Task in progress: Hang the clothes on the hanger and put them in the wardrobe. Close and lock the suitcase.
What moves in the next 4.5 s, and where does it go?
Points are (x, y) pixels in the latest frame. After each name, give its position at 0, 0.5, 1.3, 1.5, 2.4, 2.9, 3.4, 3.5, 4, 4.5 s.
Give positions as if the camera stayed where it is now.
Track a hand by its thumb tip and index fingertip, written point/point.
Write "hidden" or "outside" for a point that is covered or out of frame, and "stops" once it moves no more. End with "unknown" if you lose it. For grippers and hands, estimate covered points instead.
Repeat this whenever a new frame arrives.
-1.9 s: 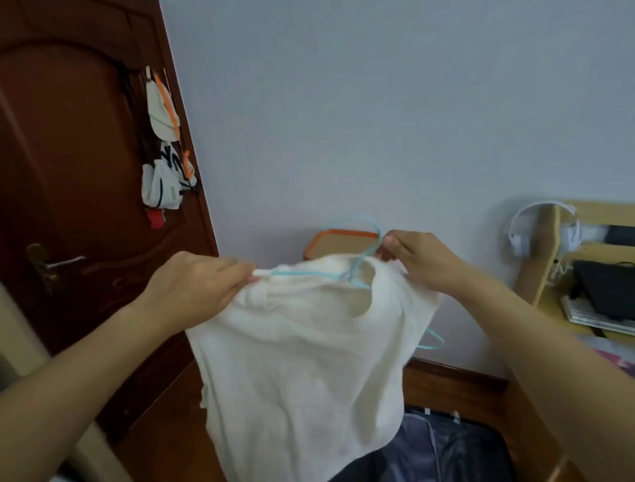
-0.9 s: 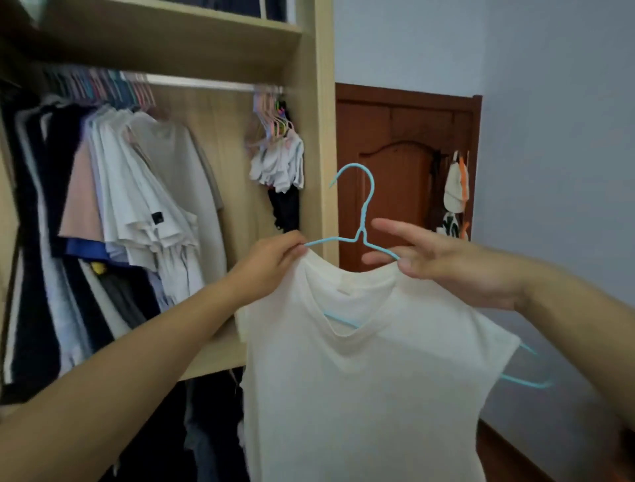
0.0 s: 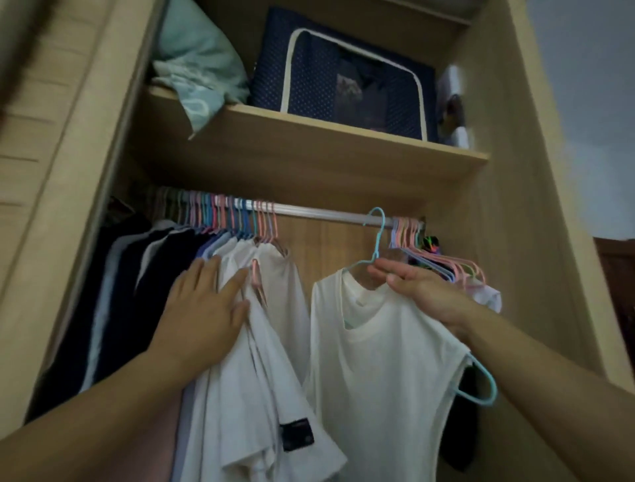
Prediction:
white sleeveless shirt: (382, 383) (340, 339) (305, 358) (309, 383) (309, 383) hidden hidden hidden hidden hidden
light blue hanger: (376, 256) (328, 239) (275, 243) (265, 243) hidden hidden hidden hidden hidden hidden
louvered wooden sliding wardrobe door: (55, 199) (55, 199) (55, 199) (55, 199) outside outside outside outside outside hidden
left hand: (242, 303)/(237, 275) (243, 265)/(231, 256) (88, 382)/(104, 335) outside outside outside outside outside outside unknown
right hand: (387, 280)/(375, 265) (319, 245)/(323, 248) (277, 268)/(268, 270) (263, 319)/(280, 298) outside outside outside outside outside unknown

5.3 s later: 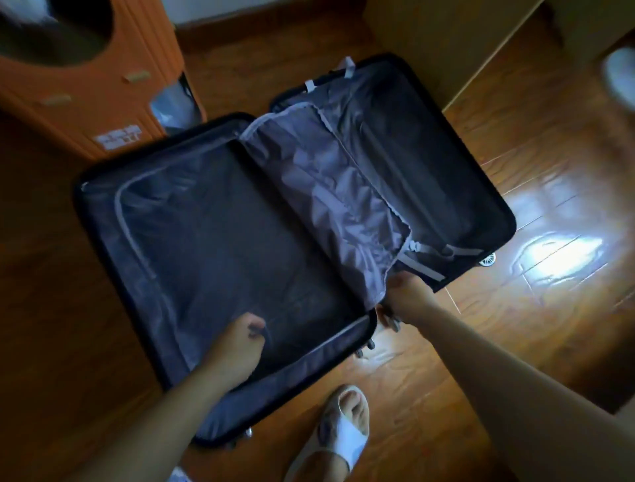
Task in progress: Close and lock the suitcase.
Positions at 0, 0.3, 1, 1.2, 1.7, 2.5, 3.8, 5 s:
black hard-shell suitcase: (298, 234) (298, 234) (291, 250) (284, 244) (282, 241) (275, 221) (304, 237) (289, 227)
left hand: (254, 335)/(266, 327) (265, 254)/(274, 248) (233, 273)/(231, 264) (195, 313)/(195, 308) (179, 333)/(175, 335) (110, 234)/(85, 208) (155, 266)/(168, 242) (248, 391)/(244, 385)
right hand: (389, 294)/(384, 292) (393, 245)/(392, 236) (288, 352)/(265, 348) (347, 327)/(344, 321) (352, 333)/(351, 318) (236, 150)/(231, 135) (207, 362)/(206, 366) (382, 316)/(382, 309)

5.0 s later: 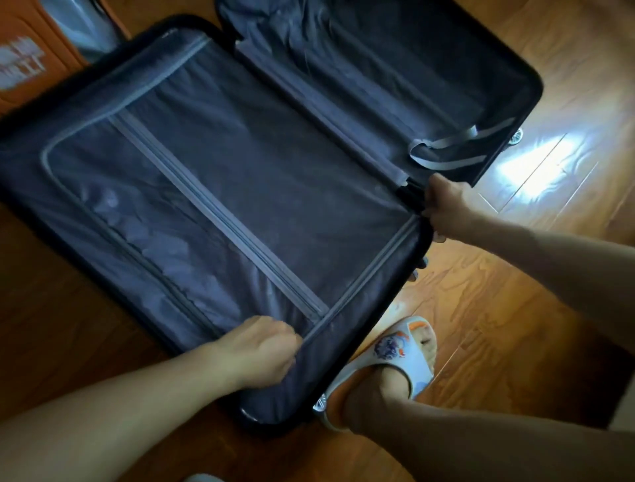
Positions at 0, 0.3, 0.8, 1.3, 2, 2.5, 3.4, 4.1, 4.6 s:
black hard-shell suitcase: (278, 174) (288, 164) stops
left hand: (293, 352)/(284, 349) (310, 294)/(296, 294) (350, 154)/(348, 164) (372, 114)/(353, 120) (387, 147)/(376, 143) (386, 104)/(376, 108) (387, 17)/(391, 21) (377, 75)/(376, 80) (388, 80)/(384, 83)
right hand: (432, 215)/(431, 203) (462, 186)/(462, 182) (497, 142)/(494, 146) (431, 141)/(420, 139) outside/(448, 5) outside (373, 14)/(376, 21) outside (394, 54)/(386, 53)

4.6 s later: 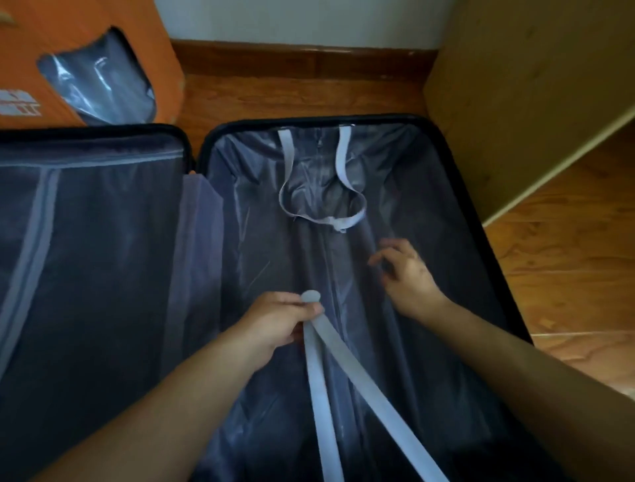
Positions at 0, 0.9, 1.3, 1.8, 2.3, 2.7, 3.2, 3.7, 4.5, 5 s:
left hand: (322, 309)/(321, 307) (346, 236)/(338, 239) (316, 241)/(323, 234) (292, 231)/(292, 205) (332, 257)/(343, 243) (337, 258)/(350, 249) (338, 267)/(353, 256) (336, 264)/(358, 257) (332, 268)/(349, 251) (245, 354)/(261, 337)
right hand: (382, 277)/(371, 271) (386, 305)/(373, 310) (372, 296)/(362, 303) (366, 293)/(352, 302) (366, 289)/(352, 305) (361, 298)/(350, 317) (358, 284)/(340, 291) (358, 289)/(363, 315) (355, 291)/(341, 309) (473, 311)/(469, 275)

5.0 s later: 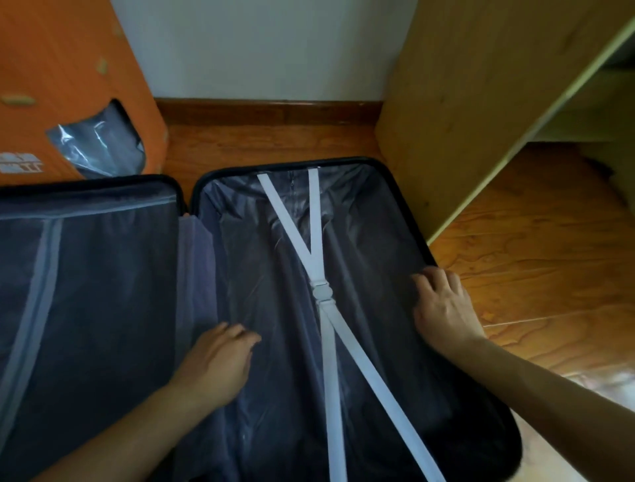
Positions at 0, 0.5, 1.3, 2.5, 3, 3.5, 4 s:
black hard-shell suitcase: (228, 328) (192, 342) (14, 272) (72, 386) outside outside outside
left hand: (245, 363)/(257, 348) (246, 463)/(243, 415) outside/(87, 320) outside unknown
right hand: (423, 309)/(418, 281) (458, 334)/(444, 323) (422, 309)/(415, 224) outside/(231, 447) outside outside unknown

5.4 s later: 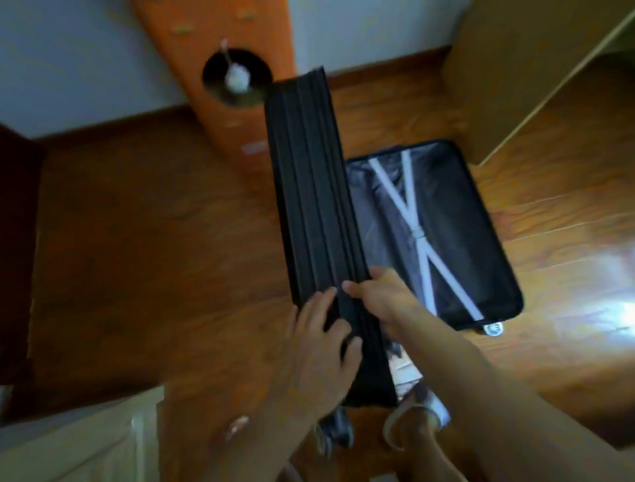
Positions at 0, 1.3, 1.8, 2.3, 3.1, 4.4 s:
black hard-shell suitcase: (372, 238) (440, 218) (430, 230) (431, 232) (434, 239) (420, 246)
left hand: (355, 333)/(352, 324) (372, 296)/(410, 285) (421, 315)/(452, 305) (404, 286)/(437, 283) (411, 303)/(451, 312) (373, 331)/(386, 334)
right hand: (341, 285)/(344, 283) (399, 372)/(398, 365) (382, 316)/(396, 324) (402, 327)/(398, 324) (404, 337)/(403, 337) (415, 350)/(412, 346)

